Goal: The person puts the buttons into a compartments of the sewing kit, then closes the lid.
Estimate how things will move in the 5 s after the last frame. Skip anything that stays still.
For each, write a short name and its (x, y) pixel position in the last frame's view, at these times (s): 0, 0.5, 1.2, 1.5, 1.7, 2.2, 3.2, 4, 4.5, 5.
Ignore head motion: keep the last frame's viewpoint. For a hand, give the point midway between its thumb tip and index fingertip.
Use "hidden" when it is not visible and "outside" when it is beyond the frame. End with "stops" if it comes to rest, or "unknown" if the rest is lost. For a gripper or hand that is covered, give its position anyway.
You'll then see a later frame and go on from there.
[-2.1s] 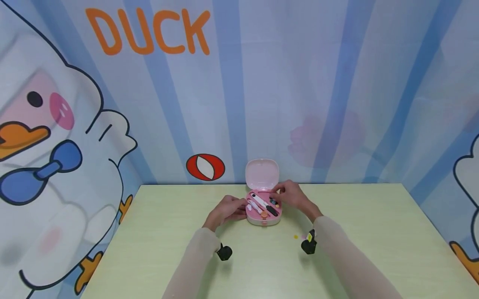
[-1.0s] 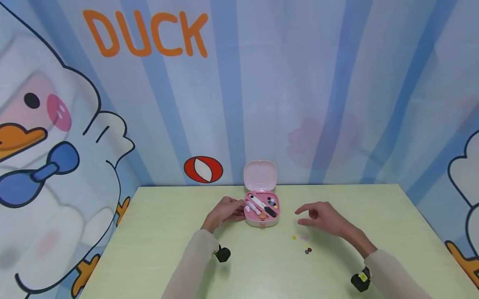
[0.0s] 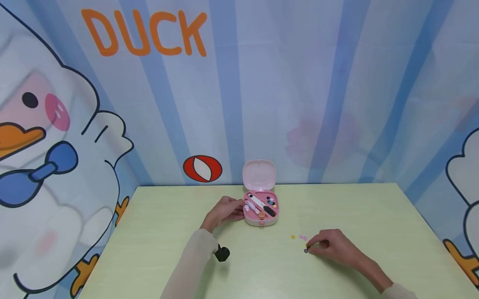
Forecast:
brown button: (308, 248) (307, 248) (306, 247) (302, 236) (296, 230) (279, 210) hidden hidden hidden hidden
right hand: (302, 243) (302, 242) (301, 240) (297, 230) (291, 223) (276, 206) (262, 194) (271, 192) (290, 215) (298, 230)

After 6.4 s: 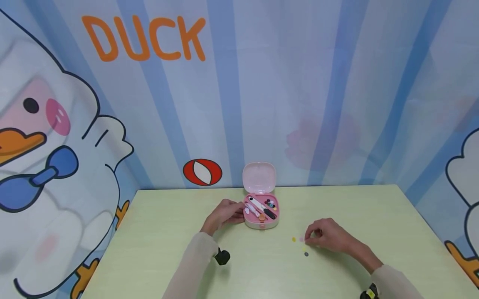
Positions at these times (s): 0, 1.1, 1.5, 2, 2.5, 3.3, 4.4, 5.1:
lilac button: (305, 241) (283, 212) (275, 203) (273, 200) hidden hidden hidden hidden
right hand: (300, 234) (279, 207) (270, 200) (268, 196) (268, 193) (288, 216) (297, 235) (294, 227)

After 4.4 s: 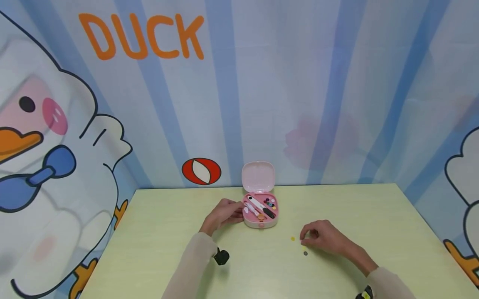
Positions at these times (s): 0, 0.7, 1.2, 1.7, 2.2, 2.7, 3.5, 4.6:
pale pink button: (301, 240) (298, 233) (287, 221) (275, 208) (272, 202) hidden hidden hidden
right hand: (296, 234) (293, 226) (282, 215) (271, 204) (268, 197) (268, 193) (285, 226) (289, 236)

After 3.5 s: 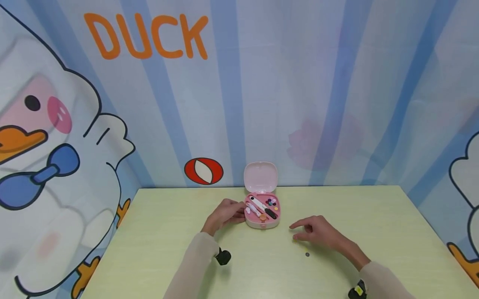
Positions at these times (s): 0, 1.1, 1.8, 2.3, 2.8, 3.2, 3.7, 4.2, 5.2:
golden yellow button: (295, 240) (295, 243) (289, 228) (279, 211) (275, 204) (275, 203) (275, 208) stops
right hand: (287, 226) (291, 237) (285, 222) (275, 208) (269, 202) (269, 201) (275, 197) (291, 212) (299, 246)

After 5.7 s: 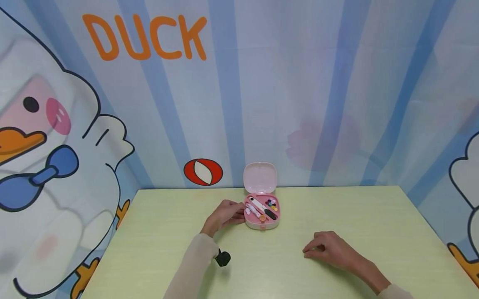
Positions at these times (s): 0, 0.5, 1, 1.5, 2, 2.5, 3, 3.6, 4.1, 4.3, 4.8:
dark grey button: (305, 253) (307, 252) (306, 253) (292, 242) (279, 218) (272, 204) (268, 200) hidden hidden hidden hidden
right hand: (298, 247) (302, 246) (300, 246) (287, 234) (275, 214) (268, 200) (263, 196) (263, 194) (271, 193) (279, 197) (291, 223)

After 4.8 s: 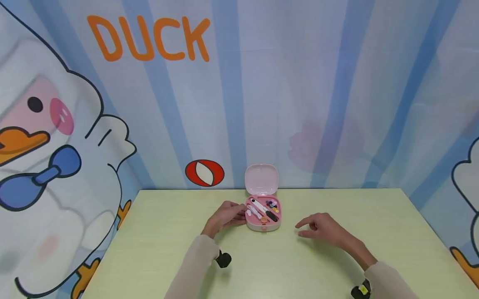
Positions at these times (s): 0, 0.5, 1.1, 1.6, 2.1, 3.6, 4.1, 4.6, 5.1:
yellow-green button: hidden (311, 252) (312, 252) (311, 251) (298, 239) (275, 207) (273, 203) hidden hidden
right hand: (292, 224) (305, 244) (306, 244) (305, 243) (294, 231) (271, 203) (269, 201) (273, 185) (272, 174)

